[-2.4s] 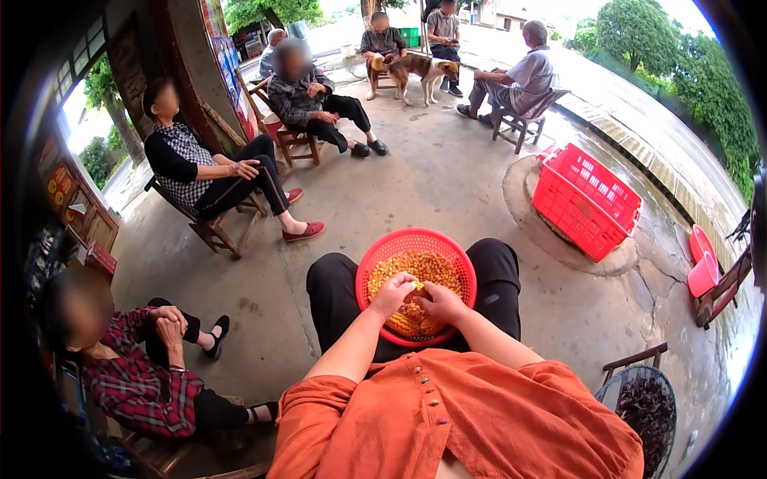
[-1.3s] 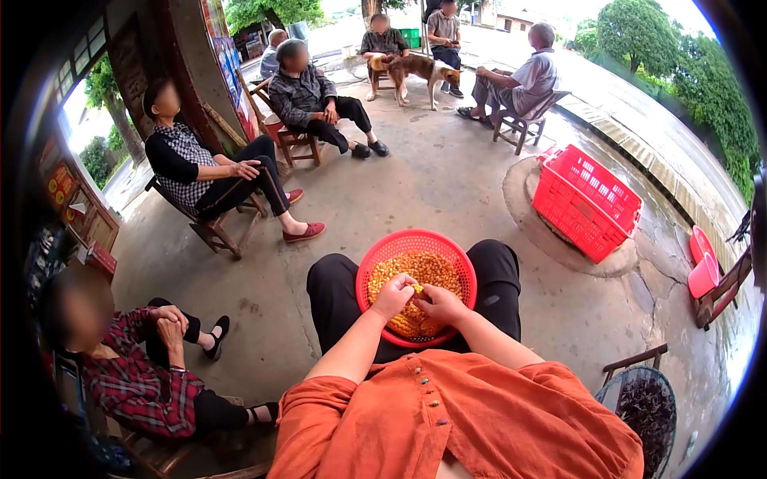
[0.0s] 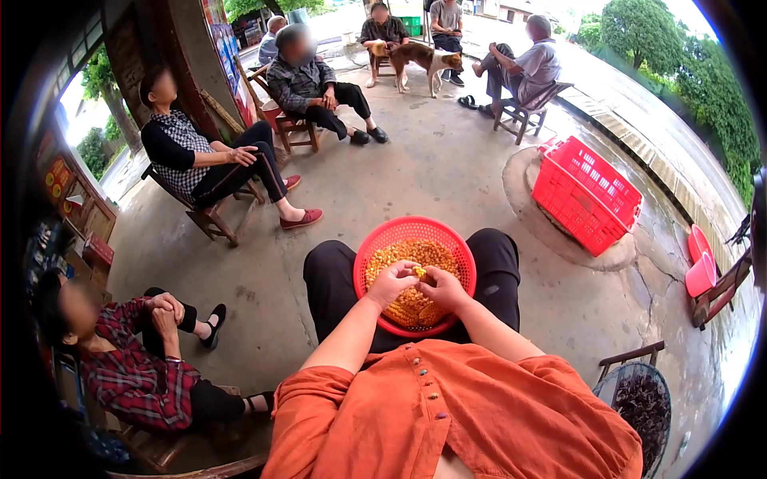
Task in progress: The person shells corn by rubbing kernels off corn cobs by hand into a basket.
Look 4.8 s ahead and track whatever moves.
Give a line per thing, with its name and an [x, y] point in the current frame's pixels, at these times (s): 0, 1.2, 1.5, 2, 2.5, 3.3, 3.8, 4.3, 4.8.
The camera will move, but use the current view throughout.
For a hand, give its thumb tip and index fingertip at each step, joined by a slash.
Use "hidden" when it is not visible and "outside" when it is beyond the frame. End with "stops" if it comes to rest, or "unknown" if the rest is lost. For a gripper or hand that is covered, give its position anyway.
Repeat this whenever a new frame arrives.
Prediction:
right hand: [417, 285]/[418, 275] [416, 285]/[413, 275] [415, 286]/[414, 277] [422, 287]/[417, 276] [422, 287]/[416, 279] [416, 283]/[426, 267] [428, 270]/[428, 272] [427, 275]/[426, 275] [426, 280]/[427, 278]

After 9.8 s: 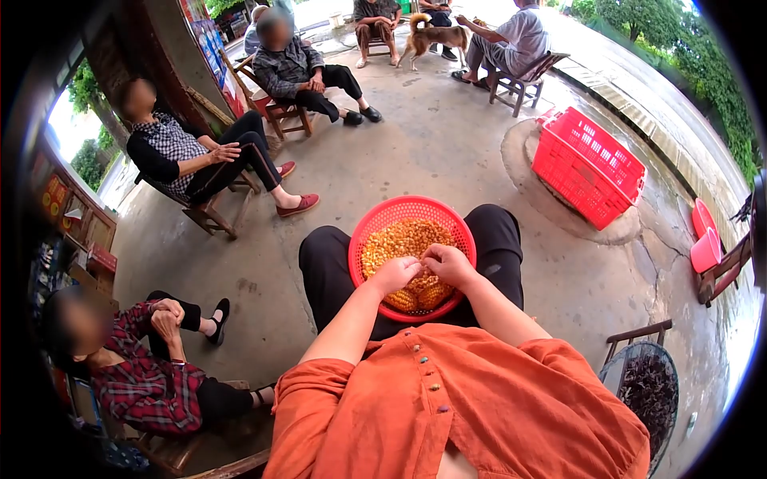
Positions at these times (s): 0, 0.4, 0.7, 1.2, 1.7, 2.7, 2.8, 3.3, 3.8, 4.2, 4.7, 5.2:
small, mostly shelled corn cob piece: [422, 263] [420, 260] [418, 263] [418, 264] [421, 268] [413, 257] stops
left hand: [419, 265]/[422, 267] [415, 259]/[418, 264] [415, 260]/[419, 266] [416, 262]/[417, 272] [419, 266]/[422, 272] [416, 257]/[417, 258] [416, 258]/[417, 257] [413, 258]/[414, 260] [413, 256]/[416, 257] [412, 253]/[414, 251] [408, 251]/[408, 250] [407, 252]/[407, 253]
right hand: [426, 260]/[425, 260] [423, 260]/[423, 258] [422, 264]/[424, 262] [419, 266]/[422, 265] [426, 264]/[427, 264] [428, 241]/[428, 228] [417, 246]/[408, 231] [372, 404]/[351, 399] [365, 396]/[344, 391] [423, 229]/[425, 225] [415, 258]/[419, 246] [415, 256]/[414, 246]

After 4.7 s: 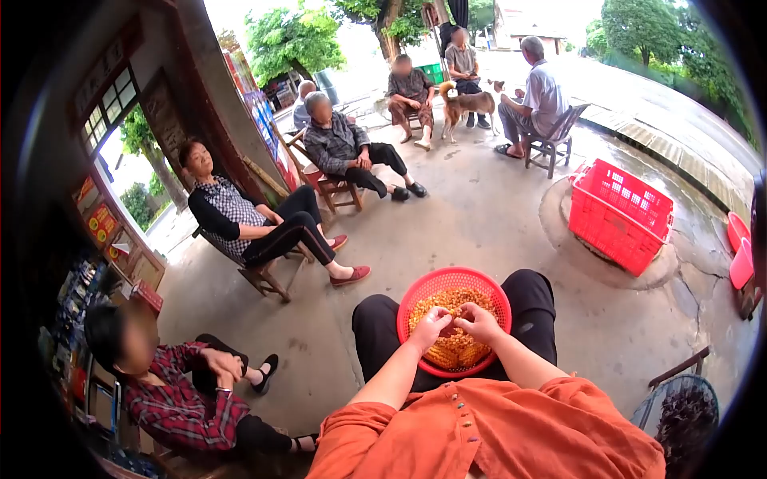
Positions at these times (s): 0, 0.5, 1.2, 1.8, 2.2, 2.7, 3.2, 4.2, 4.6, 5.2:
small, mostly shelled corn cob piece: [453, 315] [454, 317] [451, 313] [448, 319] [449, 322] [450, 319] [450, 319] [533, 265] [573, 377] hidden
left hand: [449, 315]/[450, 314] [449, 316]/[449, 317] [447, 315]/[447, 315] [445, 317]/[445, 318] [445, 317]/[446, 319] [444, 310]/[447, 312] [447, 313]/[450, 314] [464, 336]/[463, 322] [465, 344]/[468, 336] [464, 341]/[465, 336]
right hand: [456, 321]/[460, 310] [455, 319]/[455, 311] [448, 330]/[455, 324] [448, 330]/[451, 331] [450, 328]/[451, 333] [454, 324]/[452, 328] [452, 322]/[454, 332] [532, 270]/[526, 271] [572, 377]/[570, 386] [490, 315]/[488, 306]

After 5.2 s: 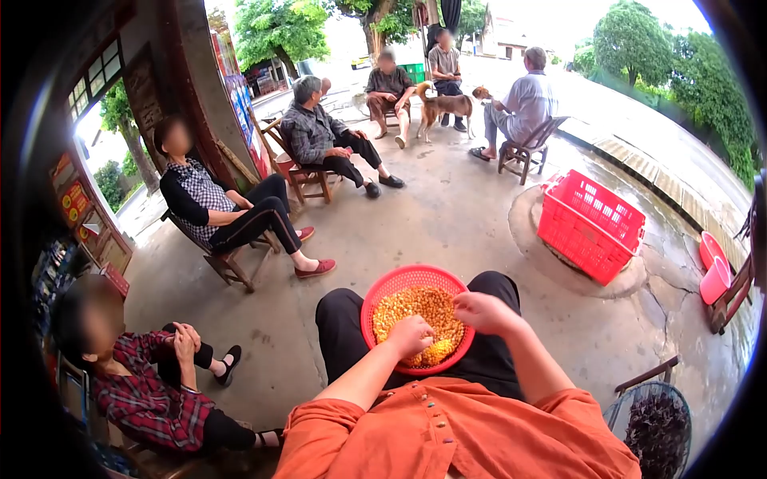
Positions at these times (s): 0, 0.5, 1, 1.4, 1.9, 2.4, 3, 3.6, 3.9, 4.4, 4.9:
short yellow corn cob: [439, 351] [439, 351] [432, 350] [433, 319] [445, 338] [438, 337] [437, 296] [422, 316] stops
longer yellow corn cob: [411, 358] [411, 358] [409, 350] [407, 317] [423, 345] stops
left hand: [430, 340]/[431, 334] [415, 341]/[406, 319] [398, 356]/[410, 334] [407, 332]/[400, 313] [426, 380]/[413, 375] [423, 372]/[419, 370] [422, 337]/[427, 336] [409, 318]/[412, 306] stops
right hand: [458, 315]/[456, 306] [428, 337]/[435, 316] [432, 358]/[426, 334] [431, 340]/[435, 324] [446, 379]/[453, 370] [445, 347]/[437, 329] [436, 288]/[432, 282] [421, 328]/[418, 306] [419, 328]/[417, 306] [419, 328]/[418, 306] [420, 317]/[420, 302]

